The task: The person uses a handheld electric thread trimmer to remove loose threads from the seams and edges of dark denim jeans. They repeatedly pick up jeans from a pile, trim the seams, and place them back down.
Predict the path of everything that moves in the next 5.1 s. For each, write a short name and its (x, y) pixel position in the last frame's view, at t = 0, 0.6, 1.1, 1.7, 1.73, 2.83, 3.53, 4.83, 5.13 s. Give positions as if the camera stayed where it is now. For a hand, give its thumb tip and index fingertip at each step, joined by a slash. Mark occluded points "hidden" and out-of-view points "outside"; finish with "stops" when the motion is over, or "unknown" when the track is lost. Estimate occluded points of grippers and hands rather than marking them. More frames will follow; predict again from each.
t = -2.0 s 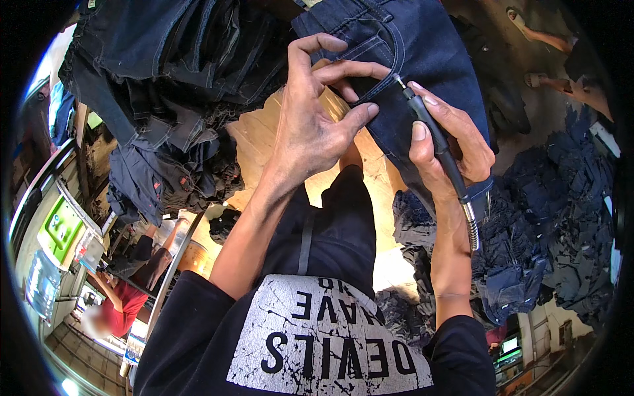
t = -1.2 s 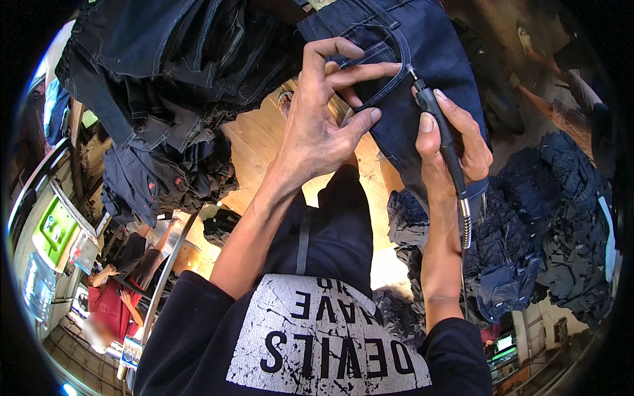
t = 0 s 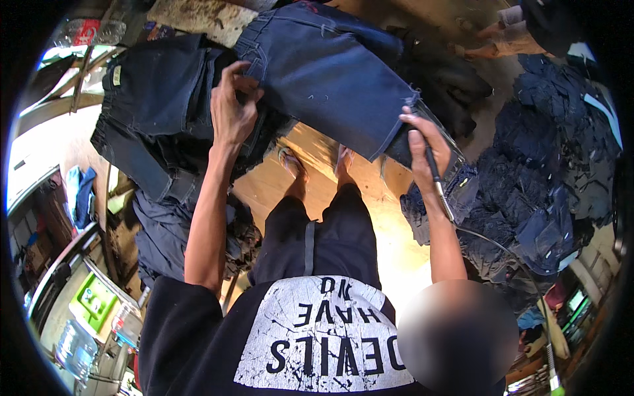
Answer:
black pen-shaped electric trimmer: (433, 166) (445, 149) (446, 147) (449, 152) (448, 152) (441, 160) (442, 154) (442, 157) (441, 162)
dark denim shorts with red embroidery: (322, 79) (331, 80) (327, 88) (358, 127) (357, 128) (357, 125) stops
left hand: (256, 88)/(249, 59) (424, 89)/(417, 80) (424, 85)/(411, 80) (425, 87)/(414, 81) (425, 87)/(414, 81) (416, 81)/(407, 75) (417, 81)/(409, 76) stops
right hand: (413, 128)/(407, 117) (431, 135)/(433, 125) (431, 136)/(431, 122) (435, 143)/(436, 128) (434, 143)/(435, 129) (425, 154)/(421, 141) (427, 146)/(425, 133) (427, 150)/(423, 137) (427, 155)/(423, 142)

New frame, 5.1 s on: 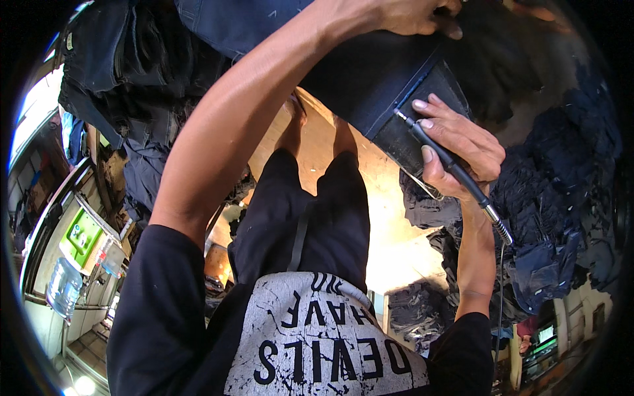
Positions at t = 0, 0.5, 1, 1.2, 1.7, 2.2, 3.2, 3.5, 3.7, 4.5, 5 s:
black pen-shaped electric trimmer: (449, 162) (458, 161) (434, 173) (427, 172) (430, 169) (436, 163) (452, 150) (449, 152) (446, 153) (427, 169) (424, 171)
dark denim shorts with red embroidery: (347, 64) (300, 24) (327, 43) (322, 46) (324, 49) (327, 49) (330, 50) (332, 50) (336, 51) (341, 51) (340, 47)
left hand: (446, 29)/(429, 17) (344, 130)/(338, 124) (342, 129)/(322, 137) (343, 127)/(325, 134) (343, 126)/(331, 129) (343, 125)/(333, 129) (345, 123)/(334, 124) stops
right hand: (429, 143)/(428, 121) (448, 134)/(453, 112) (414, 148)/(410, 125) (406, 149)/(400, 128) (410, 146)/(406, 123) (418, 139)/(418, 114) (442, 123)/(444, 98) (437, 124)/(440, 100) (434, 128)/(434, 103) (409, 147)/(406, 123) (409, 148)/(406, 126)

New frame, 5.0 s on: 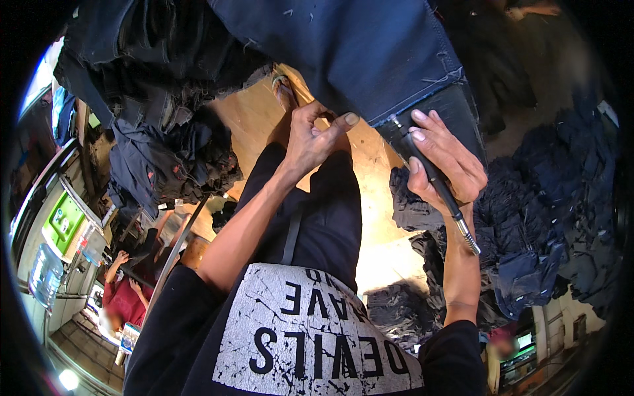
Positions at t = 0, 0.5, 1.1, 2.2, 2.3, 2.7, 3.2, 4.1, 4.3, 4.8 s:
black pen-shaped electric trimmer: (434, 174) (463, 115) (473, 260) (373, 239) (386, 251) (425, 210) (437, 233) (440, 121) (436, 98) (400, 77)
dark denim shorts with red embroidery: (352, 45) (354, 2) (451, 197) (119, 20) stops
dark denim shorts with white DIOR label: hidden hidden hidden (436, 216) (436, 216) (457, 203) (476, 225) (357, 17) (350, 16) (353, 20)
left hand: (354, 118)/(343, 118) outside (473, 172)/(458, 160) (138, 97)/(120, 77) (205, 153)/(211, 132) (377, 193)/(393, 188) (470, 177)/(484, 185) (345, 36)/outside (354, 26)/outside (350, 17)/outside
right hand: (420, 152)/(421, 129) (445, 57)/(474, 49) (493, 241)/(499, 238) (386, 213)/(396, 208) (404, 230)/(410, 227) (439, 191)/(449, 202) (447, 212)/(463, 220) (438, 60)/(450, 47) (411, 49)/(430, 30) (369, 44)/(378, 13)

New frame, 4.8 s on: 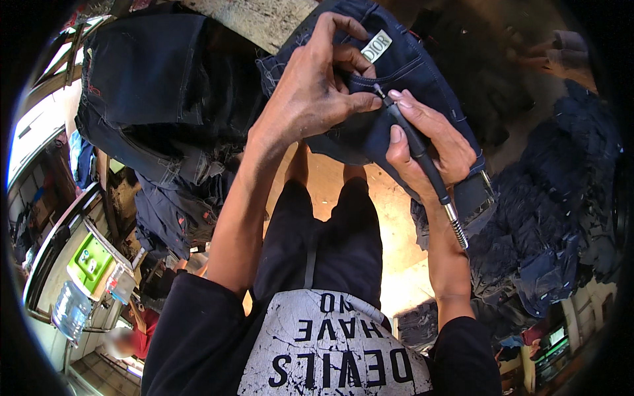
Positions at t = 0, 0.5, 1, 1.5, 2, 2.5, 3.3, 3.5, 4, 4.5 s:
black pen-shaped electric trimmer: (421, 153) (417, 150) (422, 148) (426, 149) (427, 150) (431, 148) (437, 147) (439, 145) (442, 143) (446, 140)
left hand: (377, 99)/(362, 38) (381, 98)/(359, 38) (381, 97)/(357, 37) (383, 97)/(359, 35) (384, 99)/(359, 35) (383, 98)/(358, 37) (386, 98)/(367, 40) (383, 98)/(366, 41) (389, 95)/(371, 44) (406, 98)/(389, 46)
right hand: (396, 125)/(402, 100) (395, 124)/(400, 98) (400, 125)/(408, 100) (405, 127)/(415, 100) (407, 128)/(417, 100) (410, 126)/(423, 100) (417, 122)/(431, 98) (419, 121)/(432, 98) (421, 116)/(437, 96) (425, 110)/(439, 92)

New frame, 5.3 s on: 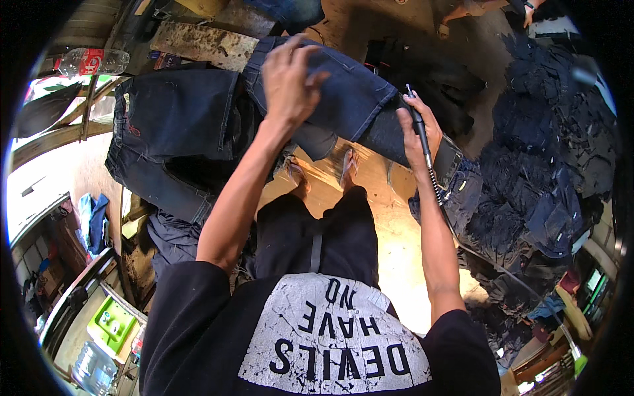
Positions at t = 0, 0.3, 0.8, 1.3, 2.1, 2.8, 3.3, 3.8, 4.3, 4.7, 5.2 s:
black pen-shaped electric trimmer: (422, 137) (433, 144) (410, 146) (408, 146) (402, 155) (404, 163) (400, 159) (404, 149) (409, 142) (420, 137) (405, 155)
dark denim shorts with white DIOR label: (332, 94) (315, 85) (341, 111) (347, 110) (346, 113) (350, 117) (347, 114) (348, 114) (348, 115) (332, 100) (342, 111)
left hand: (324, 75)/(320, 51) (395, 97)/(390, 80) (399, 85)/(387, 76) (399, 85)/(392, 73) (400, 84)/(393, 73) (402, 87)/(396, 76) (400, 84)/(394, 74) (399, 84)/(394, 74) (398, 85)/(393, 74) (346, 126)/(320, 119) (355, 148)/(352, 145)
right hand: (399, 113)/(410, 101) (420, 124)/(422, 114) (394, 133)/(391, 120) (390, 136)/(388, 124) (384, 148)/(381, 136) (385, 155)/(379, 144) (381, 154)/(376, 142) (387, 143)/(384, 128) (393, 132)/(393, 119) (406, 126)/(405, 111) (389, 148)/(384, 134)

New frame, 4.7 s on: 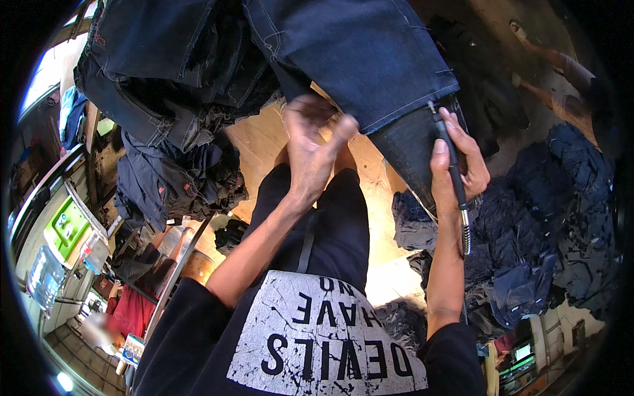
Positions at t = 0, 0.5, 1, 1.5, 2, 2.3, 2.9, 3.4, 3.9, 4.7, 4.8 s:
black pen-shaped electric trimmer: (452, 166) (420, 178) (422, 176) (430, 173) (439, 170) (445, 166) (438, 170) (423, 174) (501, 189) (479, 225) (500, 248)
dark denim shorts with white DIOR label: (357, 54) (366, 76) (365, 76) (365, 76) (367, 76) (366, 75) (366, 77) (370, 79) (343, 33) (425, 129) (460, 198)
left hand: (359, 101)/(329, 74) (360, 131)/(358, 123) (358, 130)/(355, 123) (357, 130)/(354, 125) (356, 129)/(348, 131) (356, 131)/(353, 126) (358, 131)/(356, 124) (360, 130)/(357, 123) (258, 75)/(225, 50) (367, 91)/(359, 76) (454, 159)/(452, 151)
right hand: (442, 141)/(451, 122) (405, 156)/(408, 137) (405, 154)/(411, 134) (416, 148)/(422, 130) (428, 144)/(435, 126) (433, 140)/(443, 123) (427, 146)/(433, 127) (409, 154)/(412, 135) (514, 150)/(499, 130) (487, 194)/(493, 194) (514, 223)/(517, 223)

